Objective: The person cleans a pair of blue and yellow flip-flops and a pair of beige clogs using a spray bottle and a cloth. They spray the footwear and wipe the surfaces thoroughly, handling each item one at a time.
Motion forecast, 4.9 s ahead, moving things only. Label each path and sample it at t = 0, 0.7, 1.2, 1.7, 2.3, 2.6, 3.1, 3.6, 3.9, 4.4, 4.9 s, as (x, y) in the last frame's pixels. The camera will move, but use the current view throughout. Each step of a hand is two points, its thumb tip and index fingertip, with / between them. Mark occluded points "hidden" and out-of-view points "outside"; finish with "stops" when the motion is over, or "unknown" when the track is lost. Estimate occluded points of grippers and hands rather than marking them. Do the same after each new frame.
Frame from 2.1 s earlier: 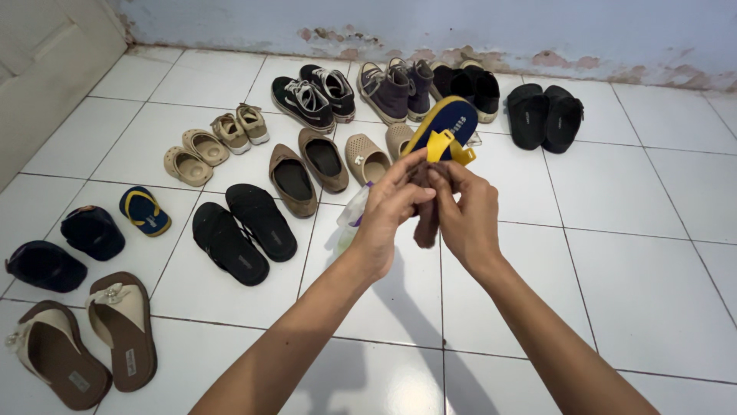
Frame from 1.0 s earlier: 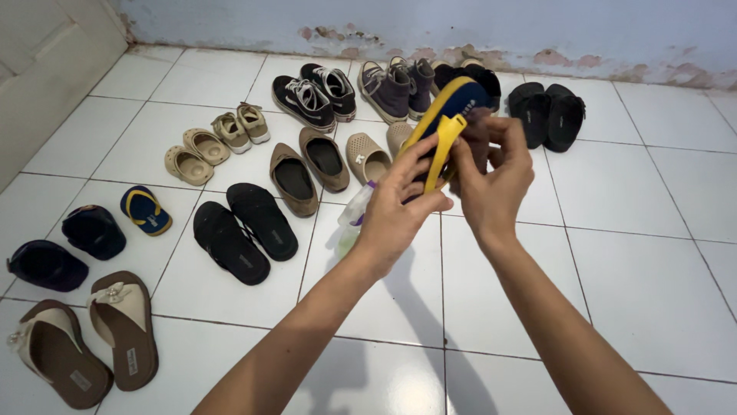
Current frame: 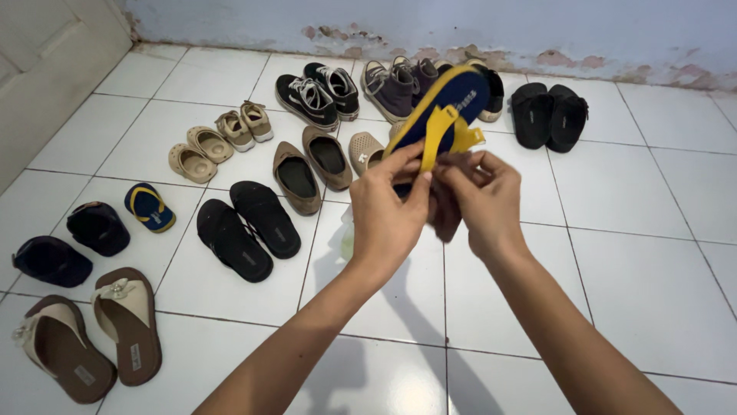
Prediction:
blue and yellow flip-flop: (440, 122) (408, 136) (410, 153) (412, 179) (360, 206) (272, 194) (182, 199) (158, 198) (160, 193) (174, 193) (174, 193)
blue and yellow flip-flop: (150, 207) (150, 207) (150, 207) (150, 207) (150, 207) (150, 207) (150, 207) (124, 220) (122, 218) (128, 213) (140, 211)
brown cloth: (447, 198) (460, 174) (447, 195) (445, 186) (399, 228) (304, 225) (199, 218) (172, 207) (170, 200) (196, 197) (252, 189)
left hand: (428, 173)/(428, 141) (401, 151)/(401, 149) (390, 157)/(393, 153) (386, 159)/(390, 156) (335, 191)/(347, 152) (215, 182)/(206, 167) (148, 241)/(144, 230) (148, 231)/(147, 209) (146, 229)/(132, 209) (148, 218)/(140, 201) (204, 172)/(196, 158)
right hand: (444, 164)/(453, 167) (458, 164)/(457, 161) (446, 201)/(442, 190) (443, 177)/(434, 170) (386, 226)/(389, 226) (300, 207)/(300, 202) (191, 196)/(198, 191) (158, 191)/(163, 185) (160, 189)/(170, 182) (196, 176)/(202, 173) (259, 170)/(254, 172)

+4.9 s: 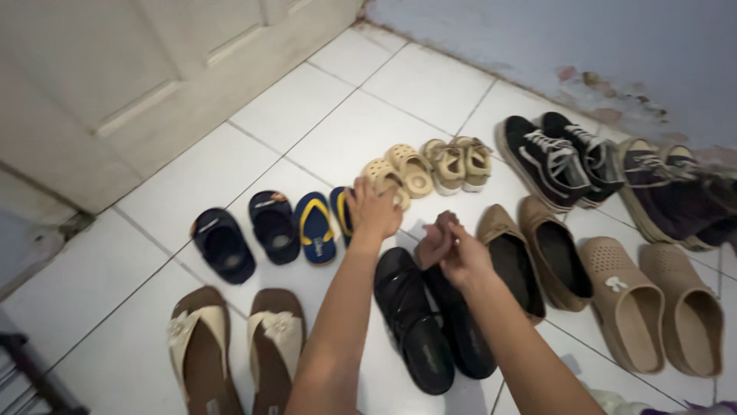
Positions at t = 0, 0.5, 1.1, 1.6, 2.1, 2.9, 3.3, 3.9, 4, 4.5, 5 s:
brown cloth: (435, 241) (441, 246) hidden hidden hidden outside outside outside outside outside outside
spray bottle with purple nozzle: (628, 406) (628, 406) (628, 406) (628, 406) (628, 406) (628, 406) (628, 406) (651, 374) (658, 374) outside outside
small beige clog: (385, 182) (371, 184) (363, 183) (352, 180) (522, 157) outside outside outside stops
small beige clog: (410, 169) (410, 169) (410, 172) (406, 163) (571, 157) outside outside outside stops
left hand: (400, 208)/(394, 186) (394, 202)/(368, 184) (375, 205)/(352, 180) (365, 200)/(342, 176) (541, 191)/(513, 152) outside outside (682, 380)/(637, 335) (697, 372)/(665, 335) outside outside
right hand: (454, 225)/(443, 222) (457, 228)/(447, 225) (413, 203)/(410, 174) (405, 204)/(396, 174) (578, 222)/(558, 182) outside outside outside outside outside outside

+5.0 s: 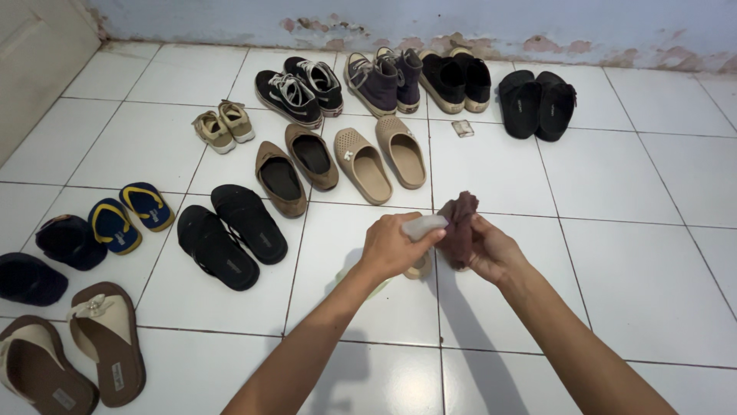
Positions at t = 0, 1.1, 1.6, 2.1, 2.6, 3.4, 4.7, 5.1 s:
brown cloth: (458, 228) (450, 246) (450, 252) (455, 242) (413, 236) (462, 189) (448, 169) (457, 163)
spray bottle with purple nozzle: (391, 251) (350, 222) (339, 215) stops
small beige clog: (416, 264) (416, 264) (416, 264) (416, 264) (404, 239) (435, 197) stops
left hand: (445, 234)/(426, 230) (375, 207)/(360, 186) (361, 207)/(344, 194) (380, 281)/(368, 266) (404, 258)/(399, 246) (433, 199)/(435, 186) (427, 194)/(445, 188) (429, 201)/(441, 189)
right hand: (476, 213)/(459, 213) (462, 224)/(444, 224) (466, 240)/(449, 237) (465, 224)/(454, 221) (418, 238)/(405, 222) (461, 227)/(448, 204) (463, 198)/(453, 185) (461, 189)/(452, 175)

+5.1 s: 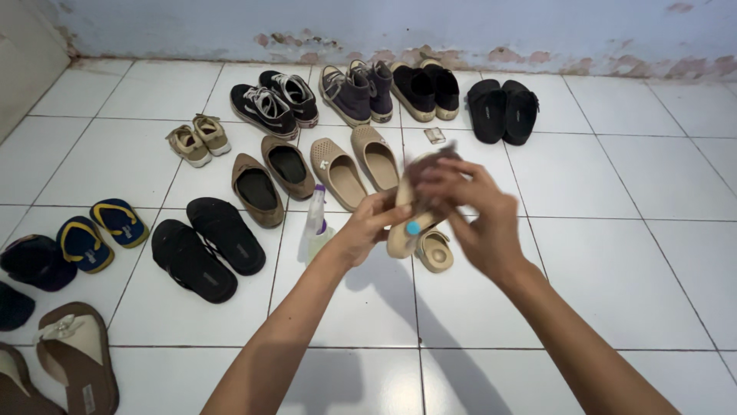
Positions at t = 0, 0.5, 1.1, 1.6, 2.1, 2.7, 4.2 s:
small beige clog: (415, 207) (420, 220) (419, 219) (420, 225) (412, 223) (411, 211) (416, 207)
left hand: (407, 210)/(420, 198) (416, 223)/(425, 204) (417, 225)/(419, 198) (419, 243)/(420, 202) (422, 229)/(416, 193) (410, 208)/(409, 191) (407, 243)/(410, 178)
right hand: (436, 198)/(426, 185) (447, 184)/(436, 170) (449, 183)/(439, 170) (451, 176)/(442, 173) (430, 195)/(424, 181) (432, 195)/(423, 178) (444, 172)/(433, 167)

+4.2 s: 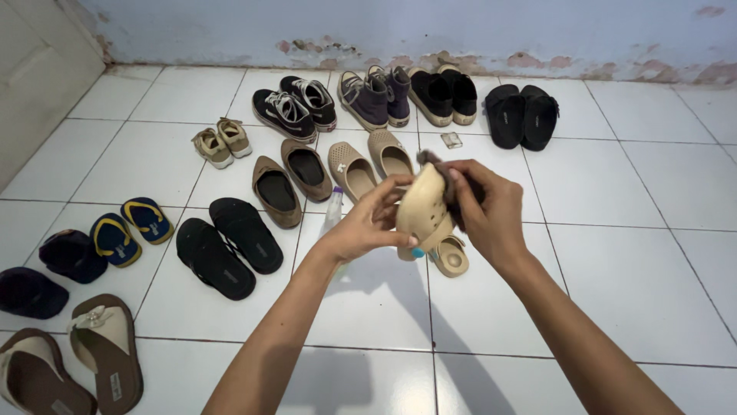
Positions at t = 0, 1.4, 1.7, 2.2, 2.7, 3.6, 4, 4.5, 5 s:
brown cloth: (444, 182) (456, 218) (432, 164) (437, 166) (429, 165) (458, 180) (449, 175) (422, 170) (441, 174)
small beige clog: (424, 210) (389, 166) (411, 185) (416, 205) (416, 216) (430, 205) (422, 189) (409, 179) (412, 187)
left hand: (414, 245)/(418, 181) (378, 179)/(380, 148) (402, 193)/(404, 165) (401, 206)/(406, 184) (413, 227)/(411, 186) (425, 220)/(420, 185) (424, 208)/(419, 174) (418, 197)/(412, 169) (408, 203)/(403, 178)
right hand: (451, 174)/(440, 170) (457, 207)/(451, 202) (441, 190)/(430, 172) (440, 177)/(431, 164) (436, 166)/(428, 157) (459, 182)/(453, 169) (458, 182)/(449, 168) (441, 191)/(431, 178) (446, 183)/(443, 167)

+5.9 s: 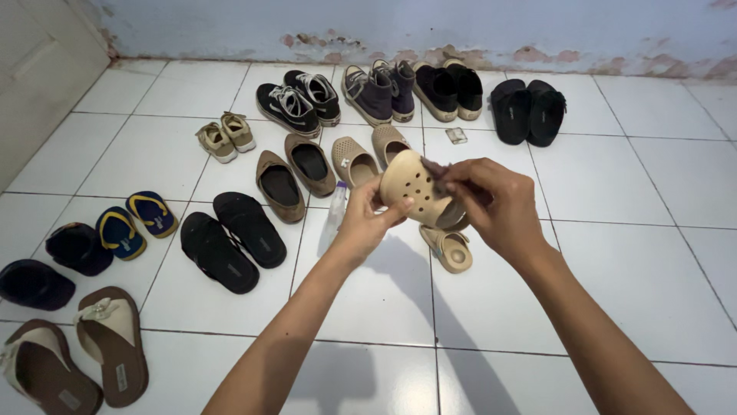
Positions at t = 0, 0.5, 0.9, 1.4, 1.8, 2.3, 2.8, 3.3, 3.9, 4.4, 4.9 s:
brown cloth: (446, 180) (430, 190) (439, 174) (456, 167) (480, 181) (480, 178) (416, 170) (464, 168) (536, 170) (464, 163) (464, 157)
small beige clog: (419, 190) (410, 176) (412, 182) (417, 174) (421, 179) (430, 184) (433, 176) (426, 175) (441, 172) (428, 179) (420, 184)
left hand: (413, 205)/(410, 181) (414, 185)/(402, 170) (411, 188)/(403, 174) (415, 185)/(406, 162) (408, 198)/(404, 164) (418, 194)/(416, 177) (422, 196)/(424, 170) (430, 214)/(413, 159) (427, 219)/(418, 160) (426, 197)/(414, 166) (409, 194)/(404, 174)
right hand: (452, 187)/(447, 177) (441, 217)/(430, 207) (441, 184)/(438, 177) (456, 179)/(456, 173) (469, 199)/(474, 170) (473, 196)/(475, 174) (425, 204)/(412, 191) (464, 178)/(458, 167) (531, 173)/(553, 162) (468, 189)/(458, 171) (473, 171)/(468, 159)

